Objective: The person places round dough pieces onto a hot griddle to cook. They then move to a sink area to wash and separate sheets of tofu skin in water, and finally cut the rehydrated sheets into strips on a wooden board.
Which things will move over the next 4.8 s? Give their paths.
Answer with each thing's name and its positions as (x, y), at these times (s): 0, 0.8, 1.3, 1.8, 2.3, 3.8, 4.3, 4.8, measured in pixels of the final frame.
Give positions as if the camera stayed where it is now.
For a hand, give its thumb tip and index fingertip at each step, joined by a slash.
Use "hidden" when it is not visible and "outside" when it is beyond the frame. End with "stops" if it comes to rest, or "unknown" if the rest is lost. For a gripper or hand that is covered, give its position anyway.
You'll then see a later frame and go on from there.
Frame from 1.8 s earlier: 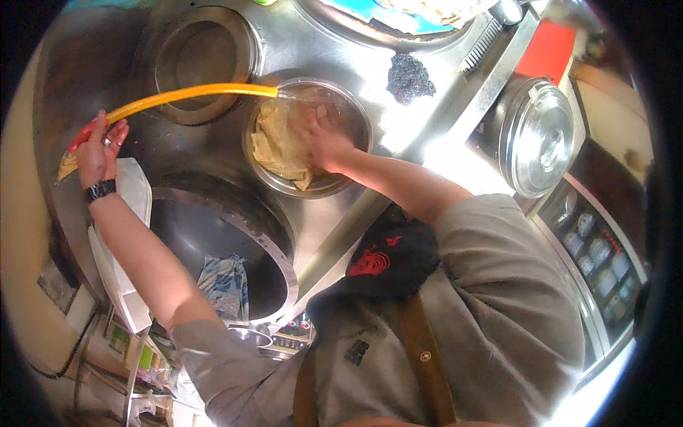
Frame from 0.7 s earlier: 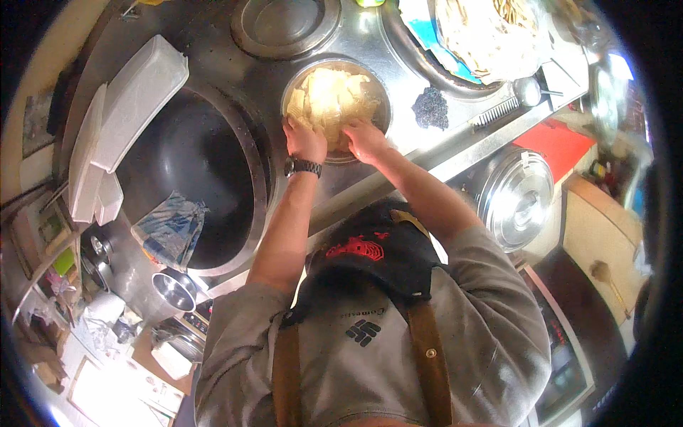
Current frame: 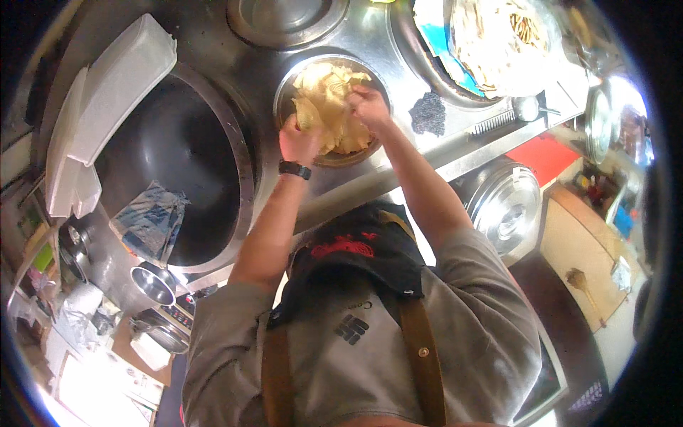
yellow tofu skin sheets: (328, 107) (329, 117) (322, 132) (301, 166) (320, 139) (309, 163) (307, 153) (326, 153)
left hand: (314, 126)/(310, 115) (317, 141)/(332, 128) (313, 145)/(332, 138) (298, 170)/(299, 146) (308, 138)/(319, 129) (310, 153)/(318, 144) (311, 143)/(316, 133) (310, 144)/(328, 141)
right hand: (349, 96)/(347, 95) (339, 145)/(344, 135) (326, 173)/(323, 165) (314, 130)/(318, 123) (324, 136)/(324, 122) (333, 114)/(345, 108) (347, 117)/(350, 102) (313, 195)/(310, 180)

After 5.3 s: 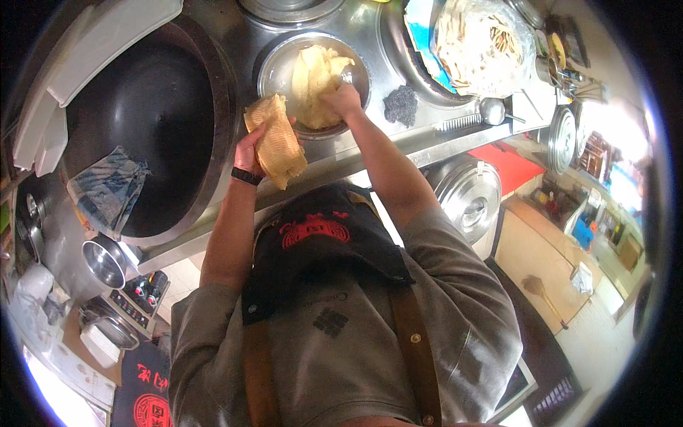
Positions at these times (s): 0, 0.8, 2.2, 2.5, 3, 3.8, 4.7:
yellow tofu skin sheets: (275, 140) (300, 117) (291, 115) (279, 142) (292, 137) (275, 143) (281, 139)
left hand: (266, 124)/(286, 113) (280, 108)/(305, 109) (272, 111)/(293, 110) (271, 129)/(281, 125) (273, 114)/(294, 116) (262, 129)/(278, 122) (267, 125)/(285, 120)
right hand: (322, 99)/(337, 90) (288, 155)/(279, 141) (276, 155)/(273, 143) (305, 100)/(308, 90) (323, 85)/(320, 77) (296, 95)/(309, 91) (336, 86)/(326, 79)

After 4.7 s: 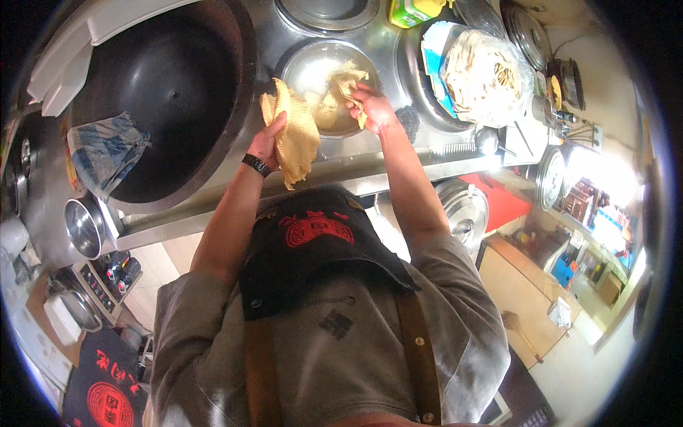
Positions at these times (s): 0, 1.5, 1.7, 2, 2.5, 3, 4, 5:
yellow tofu skin sheets: (292, 131) (292, 132) (298, 133) (298, 125) (285, 126) (292, 124) (312, 139) (312, 142)
left hand: (283, 114)/(299, 116) (286, 115)/(297, 115) (286, 110)/(304, 114) (283, 111)/(306, 111) (274, 119)/(290, 108) (282, 110)/(296, 109) (308, 130)/(324, 128) (313, 121)/(326, 114)
right hand: (352, 93)/(343, 86) (350, 80)/(344, 78) (320, 105)/(321, 91) (308, 152)/(304, 129) (344, 104)/(353, 95) (356, 95)/(352, 82) (344, 90)/(315, 91) (329, 83)/(325, 78)

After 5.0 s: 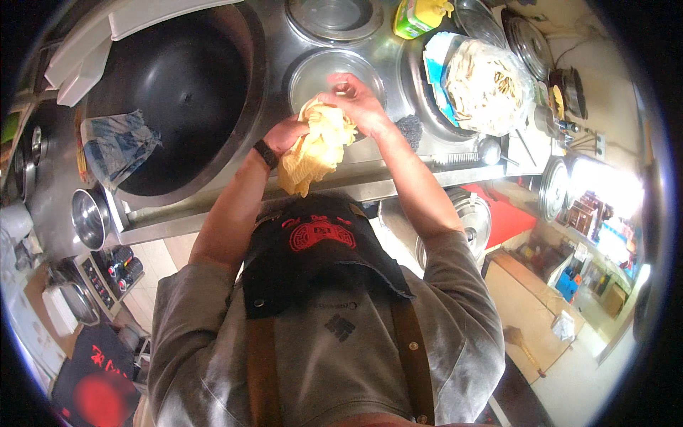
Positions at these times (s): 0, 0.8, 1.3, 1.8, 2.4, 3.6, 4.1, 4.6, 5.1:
yellow tofu skin sheets: (316, 145) (312, 123) (307, 117) (298, 97) (307, 95) (296, 89) (290, 94) (294, 90) (303, 102)
left hand: (318, 125)/(331, 119) (314, 115)/(315, 97) (315, 112)/(312, 98) (312, 103)/(301, 89) (314, 101)/(304, 83) (310, 95)/(298, 81) (311, 103)/(299, 87) (310, 101)/(299, 81) (307, 100)/(300, 76)
right hand: (333, 88)/(330, 84) (312, 149)/(302, 141) (334, 123)/(311, 124) (344, 117)/(316, 117) (363, 93)/(327, 87) (341, 99)/(328, 92) (327, 99)/(320, 98) (324, 101)/(320, 102) (325, 84)/(343, 70)

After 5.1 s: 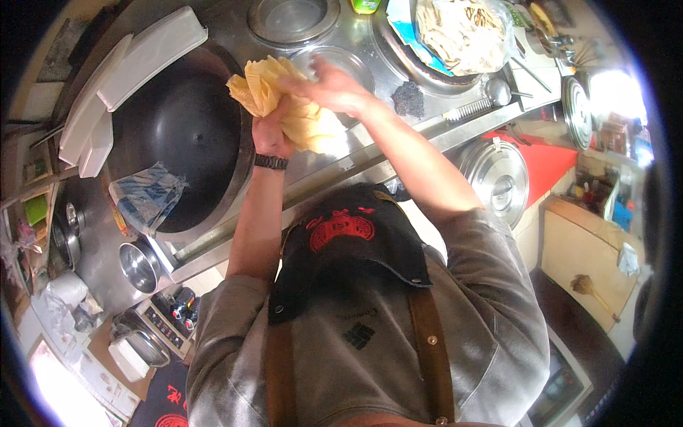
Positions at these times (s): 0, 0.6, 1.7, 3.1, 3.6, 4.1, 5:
yellow tofu skin sheets: (286, 104) (315, 131) (348, 129) (277, 173) (284, 158) (294, 149) (348, 67)
left hand: (288, 100)/(276, 83) (318, 124)/(330, 116) (347, 119)/(350, 114) (263, 168)/(271, 157) (275, 153)/(284, 140) (298, 143)/(293, 129) (369, 88)/(336, 70)
right hand: (295, 81)/(312, 63) (295, 104)/(286, 91) (318, 89)/(319, 88) (355, 113)/(351, 103) (360, 99)/(364, 93) (305, 149)/(305, 133) (351, 44)/(318, 53)

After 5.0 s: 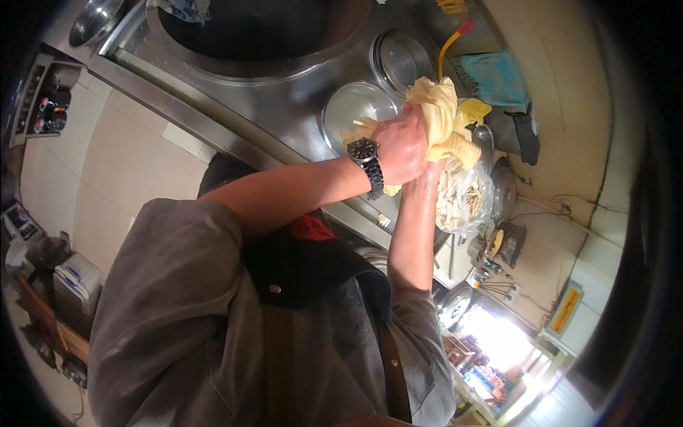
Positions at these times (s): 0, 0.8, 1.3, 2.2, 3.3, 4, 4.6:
yellow tofu skin sheets: (432, 128) (423, 123) (368, 126) (362, 152) (368, 162) (369, 115) (360, 124)
left hand: (425, 149)/(426, 120) (422, 148)/(428, 132) (374, 97)/(383, 109) (383, 143)/(388, 140) (376, 141)/(375, 146) (377, 113)/(385, 102) (377, 121)/(384, 103)
right hand: (451, 124)/(431, 103) (425, 124)/(407, 113) (423, 111)/(386, 109) (350, 111)/(347, 98) (389, 88)/(379, 106) (394, 116)/(382, 114) (346, 133)/(337, 128)

